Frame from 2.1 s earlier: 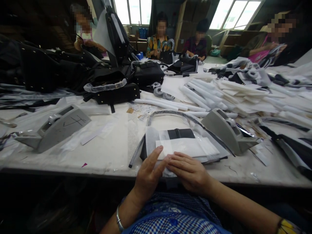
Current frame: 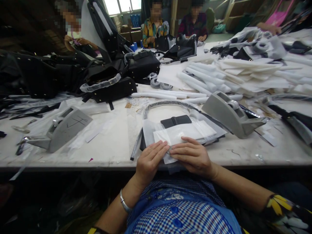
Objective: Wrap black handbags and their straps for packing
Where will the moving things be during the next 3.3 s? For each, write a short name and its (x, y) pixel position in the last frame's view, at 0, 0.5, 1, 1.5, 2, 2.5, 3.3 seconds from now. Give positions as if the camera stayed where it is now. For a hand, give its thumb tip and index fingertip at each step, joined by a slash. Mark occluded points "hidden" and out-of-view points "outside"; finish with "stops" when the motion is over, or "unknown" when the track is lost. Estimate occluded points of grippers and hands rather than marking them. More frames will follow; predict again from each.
left hand: (160, 154)/(169, 147) (168, 159)/(170, 146) (162, 153)/(170, 147) stops
right hand: (178, 158)/(172, 158) (177, 159)/(171, 158) (180, 170)/(171, 164) (180, 189)/(170, 184) (167, 141)/(165, 143) (166, 140)/(165, 143) (167, 139)/(157, 135)

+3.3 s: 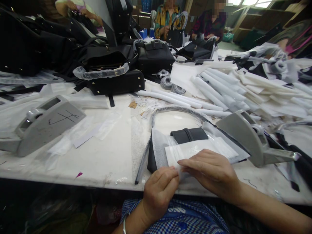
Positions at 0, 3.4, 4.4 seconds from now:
left hand: (178, 181)/(182, 179) (170, 181)/(181, 173) (173, 179)/(182, 173)
right hand: (188, 167)/(180, 163) outside (185, 189)/(191, 179)

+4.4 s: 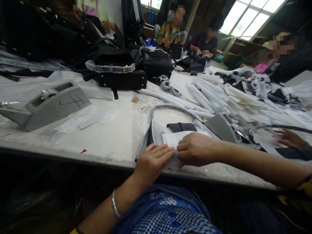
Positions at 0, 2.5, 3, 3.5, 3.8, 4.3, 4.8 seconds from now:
right hand: (178, 165)/(183, 158) (172, 158)/(177, 153) (177, 152)/(179, 152) (182, 146)/(181, 146) (181, 144)/(181, 145) (170, 142)/(171, 137) (166, 136)/(165, 128)

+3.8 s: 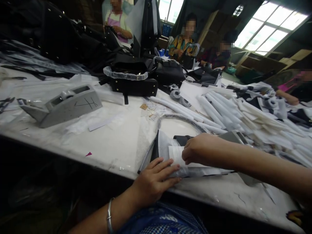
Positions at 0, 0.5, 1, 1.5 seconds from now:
right hand: (188, 161)/(188, 162) (176, 156)/(177, 151) (172, 149)/(171, 140) (174, 162)/(166, 131)

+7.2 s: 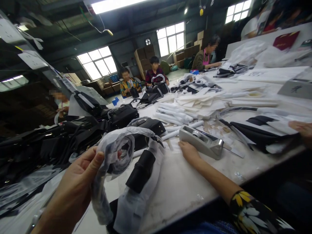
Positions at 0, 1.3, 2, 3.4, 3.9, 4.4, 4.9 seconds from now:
black handbag in white wrapping: (134, 192) (139, 192) (141, 196) (139, 195) (136, 204) stops
coiled strap in white wrapping: (119, 155) (130, 159) (131, 163) (129, 158) (130, 159) (125, 160) (127, 159)
white and brown paper strip: hidden (187, 157) (185, 159) (181, 151) (141, 160) (127, 165) (134, 172)
left hand: (111, 151)/(113, 143) (121, 155)/(125, 148) (123, 157)/(127, 150) (123, 155)/(128, 153) (128, 163)/(130, 158) (126, 165)/(127, 159) (121, 162)/(96, 138)
right hand: (183, 147)/(179, 145) (201, 161)/(202, 164) (197, 166)/(197, 166) (183, 155)/(182, 160) (137, 168)/(140, 171) (127, 163)/(127, 169) (135, 159)/(129, 164)

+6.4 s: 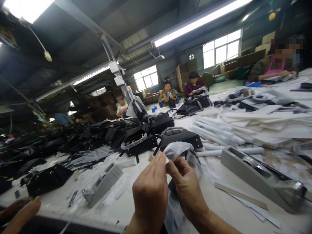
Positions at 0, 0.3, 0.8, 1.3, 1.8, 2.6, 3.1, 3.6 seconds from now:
black handbag in white wrapping: (175, 205) (178, 207) (177, 202) (185, 192) (184, 190) (180, 192) (174, 207) (174, 200)
coiled strap in white wrapping: (175, 153) (174, 153) (175, 154) (176, 159) (174, 158) (176, 156) (182, 157) (184, 156)
white and brown paper strip: (166, 160) (164, 155) (169, 159) (172, 163) (170, 161) (173, 161) (178, 161) (181, 164)
piece of clear tape: hidden hidden hidden hidden hidden (272, 185) (181, 163) (184, 166)
left hand: (162, 165)/(165, 154) (167, 171)/(167, 154) (170, 161)/(170, 155) (178, 162)/(172, 155) (174, 160)/(168, 154) (176, 161)/(171, 154) (181, 168)/(177, 158) (181, 167)/(177, 158)
right hand: (168, 161)/(166, 159) (171, 164)/(168, 163) (175, 161)/(170, 156) (231, 159)/(226, 155) (278, 164)/(278, 174) (266, 189)/(264, 192) (181, 165)/(187, 176) (182, 165)/(192, 179)

